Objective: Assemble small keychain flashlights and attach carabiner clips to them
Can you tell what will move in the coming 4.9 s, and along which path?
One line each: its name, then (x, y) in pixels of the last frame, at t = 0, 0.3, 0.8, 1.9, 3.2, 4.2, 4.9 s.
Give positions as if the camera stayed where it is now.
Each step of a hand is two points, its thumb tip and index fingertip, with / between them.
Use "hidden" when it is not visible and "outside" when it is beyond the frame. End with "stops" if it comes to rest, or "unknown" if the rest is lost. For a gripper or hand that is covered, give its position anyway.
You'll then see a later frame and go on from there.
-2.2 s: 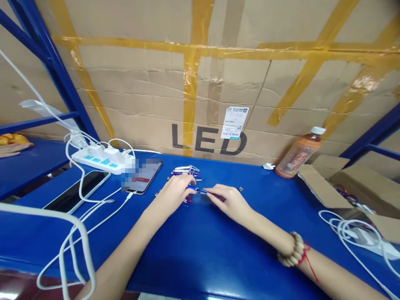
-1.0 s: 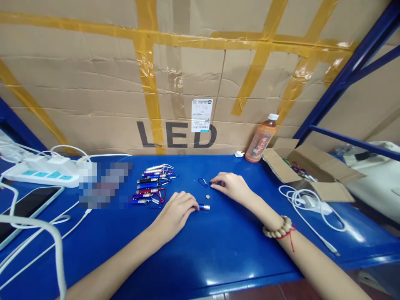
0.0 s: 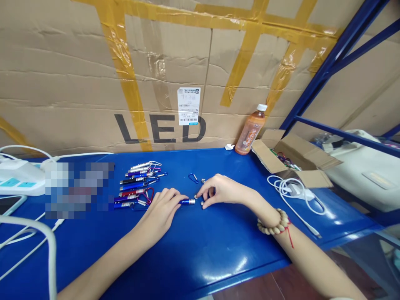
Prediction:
blue keychain flashlight body: (186, 202) (187, 203) (182, 198) (180, 204) (176, 202) (168, 199) (176, 204)
silver button battery: (202, 203) hidden hidden (192, 201) hidden hidden hidden
left hand: (180, 202)/(190, 200) (182, 204)/(190, 202) (180, 200)/(187, 198) (184, 204)/(187, 206) (180, 201)/(182, 207) (174, 194)/(176, 201) (183, 203)/(186, 205)
right hand: (202, 209)/(197, 199) (196, 205)/(193, 201) (196, 202)/(193, 201) (192, 203)/(191, 203) (196, 192)/(194, 191) (183, 205)/(176, 203) (183, 195)/(182, 194)

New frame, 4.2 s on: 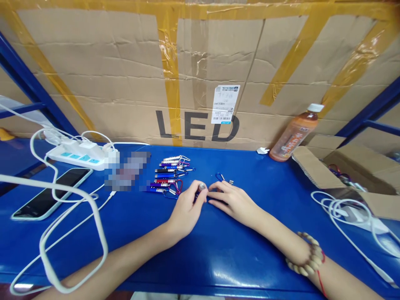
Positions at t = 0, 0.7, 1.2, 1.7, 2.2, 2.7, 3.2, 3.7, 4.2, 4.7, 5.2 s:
blue keychain flashlight body: (199, 192) (205, 199) (201, 196) (200, 194) (207, 196) (207, 197) (207, 204) (206, 200) (206, 196) (209, 208) (208, 204)
small metal flashlight end cap: (231, 182) hidden hidden (229, 183) (215, 192) (215, 196) (218, 204) (214, 198) (214, 195) (217, 208) (216, 202)
left hand: (205, 188)/(206, 195) (212, 198)/(215, 201) (210, 195)/(213, 198) (209, 193)/(212, 191) (210, 197)/(218, 198) (210, 197)/(219, 194) (212, 204)/(210, 208) (209, 200)/(213, 204) (210, 197)/(217, 195) (212, 208)/(213, 214) (209, 203)/(211, 212)
right hand: (211, 201)/(203, 197) (214, 191)/(212, 190) (223, 180)/(221, 181) (229, 183)/(228, 185) (217, 191)/(214, 189) (215, 199)/(216, 197) (217, 203)/(218, 209) (212, 198)/(221, 205) (215, 198)/(216, 195) (219, 209)/(220, 215) (212, 206)/(226, 211)

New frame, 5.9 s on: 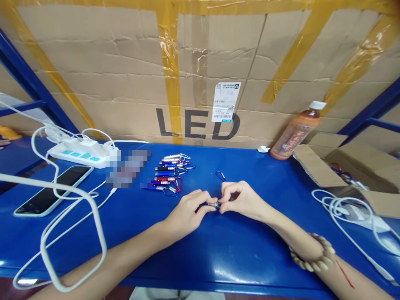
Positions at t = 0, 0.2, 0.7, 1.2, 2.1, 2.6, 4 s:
left hand: (213, 203)/(213, 210) (212, 204)/(213, 213) (211, 199)/(218, 199) (211, 198)/(219, 196) (217, 201)/(217, 209) (212, 204)/(211, 209) (211, 203)/(214, 206)
right hand: (213, 212)/(223, 209) (212, 214)/(221, 211) (213, 204)/(221, 201) (209, 198)/(220, 204) (225, 199)/(219, 202) (215, 206)/(227, 210) (214, 203)/(222, 205)

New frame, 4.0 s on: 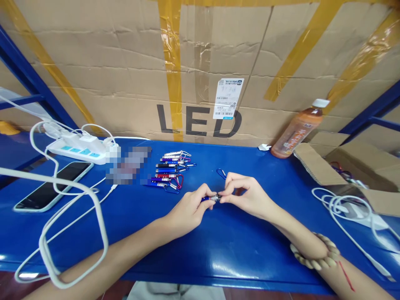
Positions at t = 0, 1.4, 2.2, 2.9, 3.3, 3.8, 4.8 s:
small metal flashlight end cap: (218, 197) (218, 197) (220, 205) (215, 194) (215, 190) (217, 197) (216, 196)
left hand: (212, 199)/(215, 202) (212, 197)/(223, 197) (213, 206)/(213, 211) (212, 195)/(221, 193) (209, 193)/(216, 196) (209, 201)/(213, 206) (210, 198)/(211, 204)
right hand: (216, 199)/(223, 202) (213, 199)/(226, 200) (219, 205)/(224, 210) (213, 193)/(225, 199) (216, 192)/(216, 188) (216, 195)/(221, 205) (213, 197)/(225, 204)

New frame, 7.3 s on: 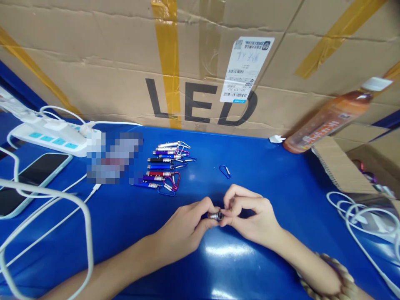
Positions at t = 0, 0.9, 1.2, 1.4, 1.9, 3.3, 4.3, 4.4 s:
blue keychain flashlight body: (212, 216) (209, 204) (210, 206) (207, 205) (213, 212) (216, 212) (213, 215) (212, 214)
small metal flashlight end cap: (221, 216) (216, 202) (215, 206) (219, 205) (222, 211) (225, 211) (220, 213) (221, 213)
left hand: (211, 214)/(213, 224) (211, 204)/(219, 205) (207, 203)/(217, 211) (210, 204)/(221, 206) (212, 211)/(225, 213) (215, 211)/(228, 207) (210, 214)/(221, 220) (210, 214)/(219, 219)
right hand: (217, 212)/(229, 225) (217, 208)/(217, 200) (215, 211)/(212, 206) (219, 207)/(220, 211) (223, 211)/(229, 223) (216, 215)/(233, 219) (220, 211)/(225, 223) (219, 210)/(223, 221)

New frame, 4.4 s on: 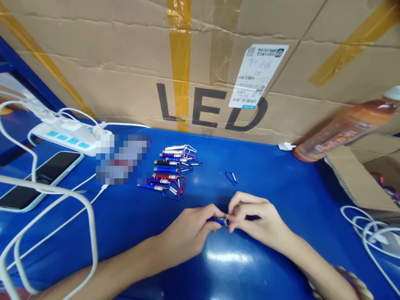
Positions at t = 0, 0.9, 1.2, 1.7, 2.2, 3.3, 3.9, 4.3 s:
blue keychain flashlight body: (218, 222) (220, 219) (216, 213) (217, 214) (217, 210) stops
small metal flashlight end cap: (227, 222) (227, 218) (226, 212) (226, 214) (225, 209) stops
left hand: (216, 221)/(225, 228) (221, 222)/(232, 216) (217, 215)/(229, 211) (219, 216)/(229, 215) (219, 212)/(230, 211) (218, 212)/(226, 207) stops
right hand: (226, 219)/(229, 231) (223, 215)/(243, 230) (225, 214)/(229, 214) (231, 213)/(222, 212) (230, 211)/(221, 208) (228, 206)/(225, 206) stops

